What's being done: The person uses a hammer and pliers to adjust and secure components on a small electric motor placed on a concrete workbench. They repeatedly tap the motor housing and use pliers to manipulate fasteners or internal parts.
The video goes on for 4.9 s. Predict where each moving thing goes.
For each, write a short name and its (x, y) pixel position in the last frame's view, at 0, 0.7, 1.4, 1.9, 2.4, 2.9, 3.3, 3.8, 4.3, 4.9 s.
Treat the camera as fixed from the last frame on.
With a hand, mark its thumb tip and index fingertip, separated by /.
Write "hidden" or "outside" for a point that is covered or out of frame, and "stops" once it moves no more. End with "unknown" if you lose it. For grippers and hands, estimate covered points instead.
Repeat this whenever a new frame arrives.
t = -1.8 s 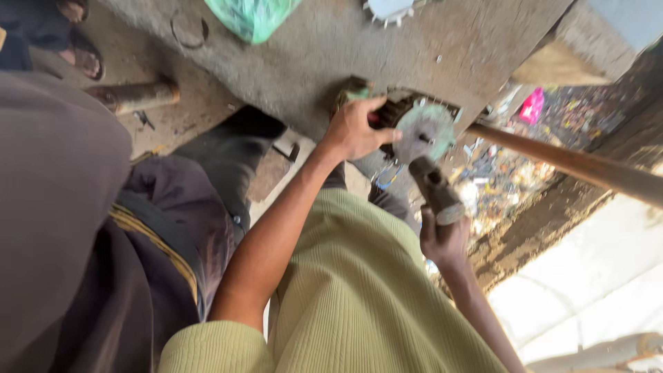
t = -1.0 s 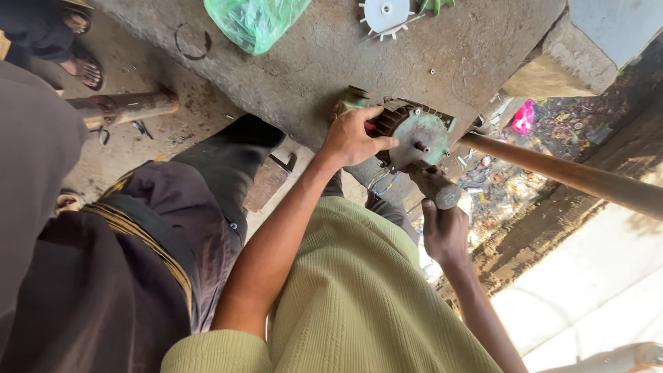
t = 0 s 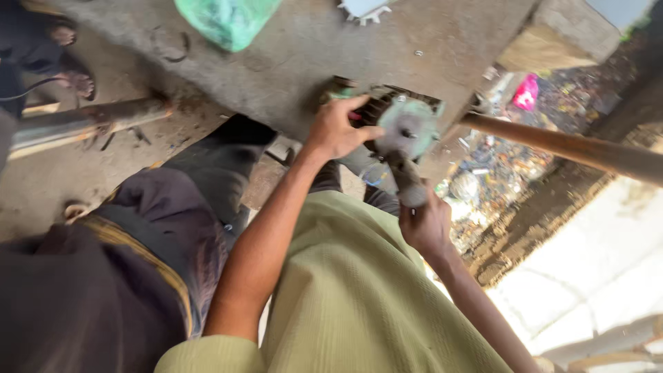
metal-headed hammer: (409, 191) (526, 136) (497, 44) (476, 55) (468, 61) stops
left hand: (380, 134)/(363, 98) (389, 144)/(363, 112) (386, 173)/(377, 164) (386, 174)/(378, 165) (372, 168)/(369, 162) (396, 187)/(400, 179) (380, 186)/(380, 181) (359, 168)/(358, 163) (358, 160)/(355, 151) (358, 142)/(361, 141)
right hand: (402, 196)/(413, 185) (522, 110)/(516, 126) (495, 34)/(507, 29) (435, 55)/(434, 51) (484, 101)/(476, 103) (411, 189)/(407, 181) (387, 195)/(385, 183) (379, 174)/(379, 165) (378, 171)/(379, 165) (382, 169)/(383, 164)

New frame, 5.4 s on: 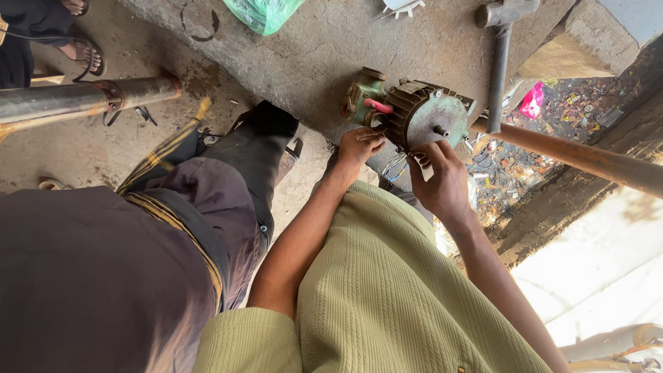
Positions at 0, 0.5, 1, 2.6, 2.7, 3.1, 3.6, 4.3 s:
red-handled pliers: hidden hidden hidden outside outside outside outside (499, 187)
left hand: (386, 133)/(388, 129) (386, 134)/(388, 132) (385, 134)/(387, 131) (386, 136)/(383, 130) (391, 129)/(382, 135) (385, 138)/(382, 133) (396, 138)/(396, 136) (490, 187)/(484, 158)
right hand: (409, 160)/(412, 151) (409, 161)/(414, 150) (410, 159)/(412, 151) (486, 106)/(485, 100) (541, 22)/(531, 22) outside outside (498, 220)/(485, 197)

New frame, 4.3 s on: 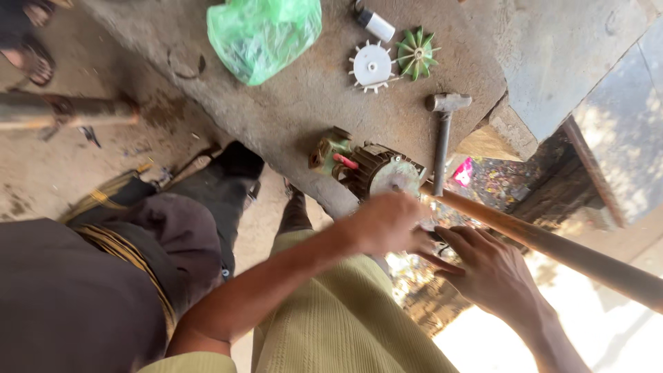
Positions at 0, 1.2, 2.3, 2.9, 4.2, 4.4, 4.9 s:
red-handled pliers: (439, 247) (432, 212) (417, 209) (447, 243) (456, 229) (477, 212) (466, 195)
small green electric pump motor: (371, 172) (371, 172) (368, 182) (371, 187) (379, 171) (380, 176) (384, 175)
left hand: (432, 246)/(428, 221) (409, 207)/(418, 193) (365, 175)/(344, 147) (357, 172)/(358, 163) (397, 167)/(385, 142) (396, 172)/(388, 148) (403, 173)/(411, 158)
right hand: (439, 276)/(428, 254) (452, 223)/(442, 194) (446, 170)/(455, 175) (502, 207)/(498, 216) (465, 205)/(472, 187) (516, 208)/(534, 185) (516, 193)/(517, 175)

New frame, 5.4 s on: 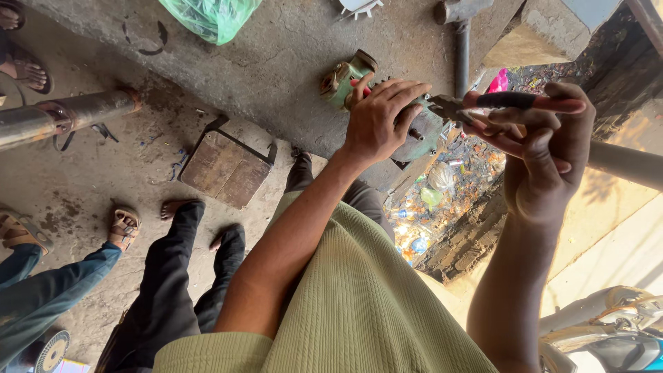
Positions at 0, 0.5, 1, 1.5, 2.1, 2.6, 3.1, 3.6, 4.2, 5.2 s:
red-handled pliers: (489, 116) (480, 102) (472, 115) (472, 99) (470, 107) (477, 103) (475, 103) (472, 108) (469, 200) (443, 165)
right hand: (540, 122)/(548, 86) (518, 106)/(535, 75) (533, 115)/(565, 109) (520, 119)/(552, 50) (527, 103)/(560, 81) (528, 96)/(547, 78) (536, 111)/(545, 79) (549, 93)/(542, 96) (483, 150)/(481, 156) (432, 153)/(433, 148)

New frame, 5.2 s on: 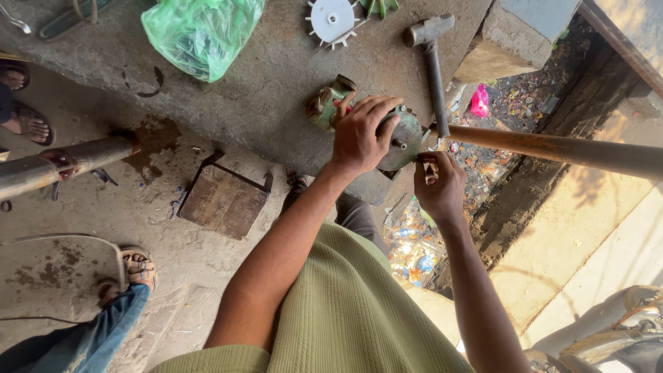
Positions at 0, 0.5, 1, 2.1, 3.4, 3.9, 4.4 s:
red-handled pliers: (430, 172) (425, 177) (423, 186) (427, 200) (407, 184) (409, 184) (413, 186)
small green electric pump motor: (377, 126) (377, 130) (378, 134) (382, 134) (378, 141) stops
left hand: (396, 117)/(398, 99) (392, 119)/(394, 101) (389, 122)/(392, 104) (390, 121)/(393, 104) (374, 127)/(377, 109) stops
right hand: (419, 162)/(419, 156) (413, 165)/(417, 160) (410, 169)/(412, 164) (411, 182)/(416, 170) (391, 168)/(403, 170) (391, 166)/(404, 175) (398, 169)/(408, 172)

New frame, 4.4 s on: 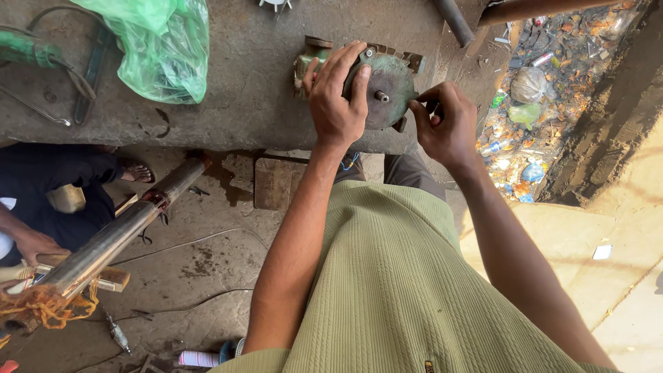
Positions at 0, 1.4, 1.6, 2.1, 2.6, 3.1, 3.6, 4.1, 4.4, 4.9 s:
red-handled pliers: (434, 116) (461, 122) (474, 105) (467, 84) (525, 122) (515, 131) (511, 87) (488, 86) (504, 89) (537, 106)
small green electric pump motor: (367, 89) (367, 86) (364, 85) (348, 81) (348, 81) (348, 81) (366, 70) (365, 68) stops
left hand: (365, 69)/(361, 46) (365, 65)/(361, 42) (366, 62)/(362, 35) (472, 84)/(479, 63) (522, 120)/(519, 112) (399, 20)/outside (416, 39)/(391, 18) (421, 35)/(394, 14) (422, 32)/(397, 12) (431, 28)/(405, 11)
right hand: (411, 102)/(423, 102) (449, 83)/(452, 78) (509, 51)/(511, 38) (488, 59)/(503, 27) (522, 155)/(524, 130) (528, 160)/(533, 149) (551, 128)/(548, 109) (529, 115)/(532, 102) (530, 107)/(538, 112) (562, 135)/(550, 107)

